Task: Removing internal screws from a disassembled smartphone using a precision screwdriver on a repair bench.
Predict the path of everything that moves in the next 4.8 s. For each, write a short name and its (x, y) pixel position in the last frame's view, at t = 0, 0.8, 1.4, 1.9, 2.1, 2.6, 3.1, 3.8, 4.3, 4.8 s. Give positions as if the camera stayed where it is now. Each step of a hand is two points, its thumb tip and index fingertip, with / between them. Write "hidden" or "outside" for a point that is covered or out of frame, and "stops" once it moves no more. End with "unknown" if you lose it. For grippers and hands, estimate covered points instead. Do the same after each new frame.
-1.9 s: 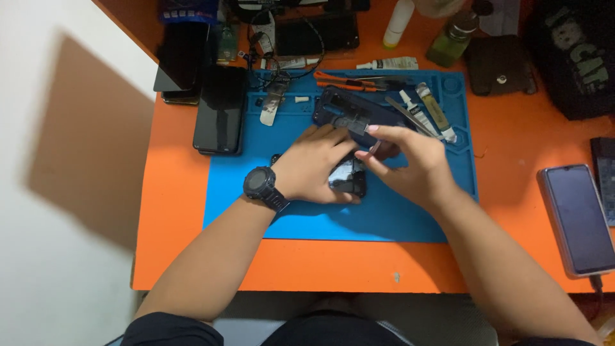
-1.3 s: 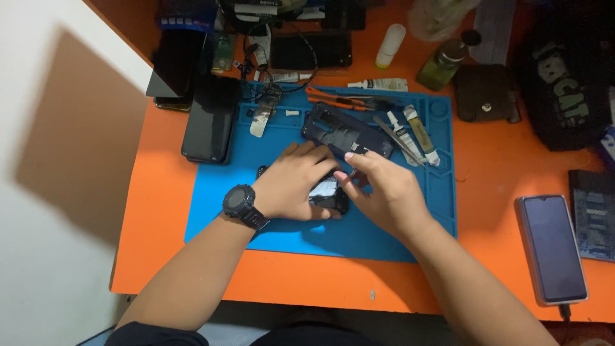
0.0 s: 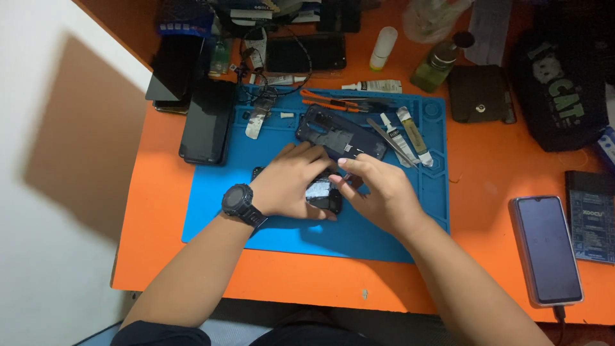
left hand: (333, 219)/(336, 165) (330, 216)/(335, 169) (332, 221)/(333, 164) (333, 223)/(332, 167) (333, 223)/(332, 167) (333, 224)/(332, 164) (332, 228)/(339, 166) (340, 210)/(336, 166) (336, 223)/(336, 167) (339, 208)/(337, 169)
right hand: (338, 178)/(340, 161) (344, 175)/(345, 153) (332, 179)/(326, 157) (345, 168)/(336, 155) (350, 163)/(340, 154) (352, 163)/(339, 153) (342, 168)/(332, 156) (343, 164)/(338, 152) (339, 168)/(334, 151) (338, 170)/(329, 151)

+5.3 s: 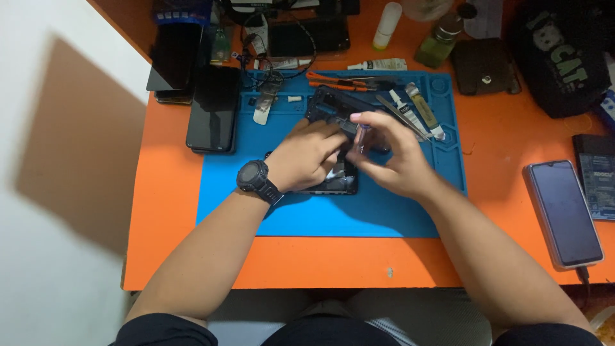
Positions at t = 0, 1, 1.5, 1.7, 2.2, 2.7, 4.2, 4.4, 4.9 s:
precision screwdriver: (362, 140) (375, 122) (380, 125) (379, 127) (384, 146) (381, 150) (369, 162) stops
left hand: (337, 153)/(346, 147) (347, 159)/(342, 156) (348, 151)/(344, 150) (349, 152)/(343, 149) (348, 192)/(351, 147) stops
right hand: (352, 152)/(351, 115) (366, 133)/(385, 87) (366, 132)/(389, 102) (364, 132)/(380, 110) (363, 141)/(388, 138) (361, 145)/(382, 146) (353, 151)/(375, 166) (354, 152)/(360, 157) (357, 154)/(361, 157)

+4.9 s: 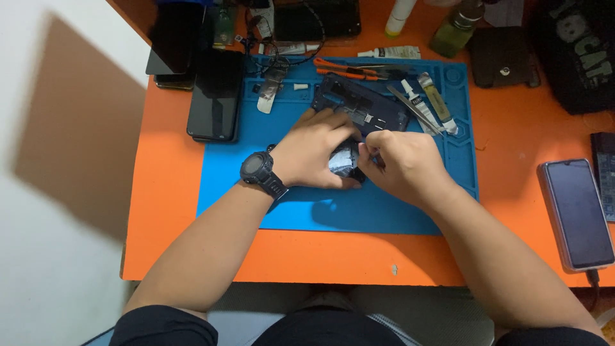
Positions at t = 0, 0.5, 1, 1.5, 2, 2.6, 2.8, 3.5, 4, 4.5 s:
right hand: (364, 146)/(369, 149) (364, 145)/(384, 158) (367, 151)/(382, 158) (367, 154)/(378, 159) (359, 151)/(380, 146) (364, 161)/(375, 148) (364, 152)/(375, 145) (363, 153)/(376, 139) (363, 158)/(377, 150) (365, 150)/(381, 135)

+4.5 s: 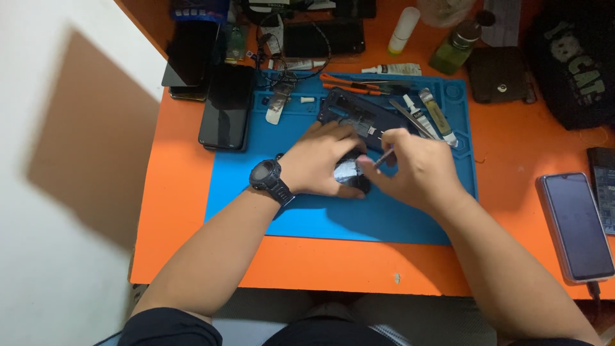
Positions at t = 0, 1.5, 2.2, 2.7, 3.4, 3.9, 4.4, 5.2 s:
precision screwdriver: (382, 159) (409, 141) (408, 141) (410, 141) (410, 141) (407, 142) stops
left hand: (366, 198)/(364, 150) (371, 177)/(366, 176) (369, 179)/(367, 172) (366, 183)/(367, 173) (364, 181)/(369, 168) (361, 173)/(364, 164) (362, 176)/(360, 171) (360, 170)/(358, 171)
right hand: (369, 161)/(385, 147) (399, 138)/(416, 129) (400, 137)/(419, 128) (401, 136)/(418, 128) (402, 137)/(420, 129) (399, 139)/(415, 130) stops

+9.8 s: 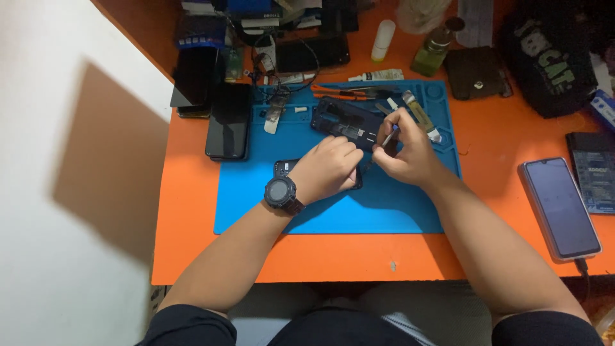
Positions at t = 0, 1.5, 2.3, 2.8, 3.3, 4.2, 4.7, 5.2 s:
precision screwdriver: (386, 140) (387, 140) (391, 136) (388, 141) (384, 151) (378, 156) (375, 159) (373, 156)
left hand: (352, 167)/(354, 161) (360, 165)/(361, 167) (364, 198)/(367, 146) (354, 178)/(353, 144) (347, 183)/(356, 150) stops
right hand: (376, 146)/(383, 135) (376, 143)/(384, 136) (378, 134)/(395, 128) (378, 131)/(392, 131) (373, 147)/(383, 149) (370, 154)/(378, 153) (360, 159)/(377, 160) (360, 149)/(370, 147)

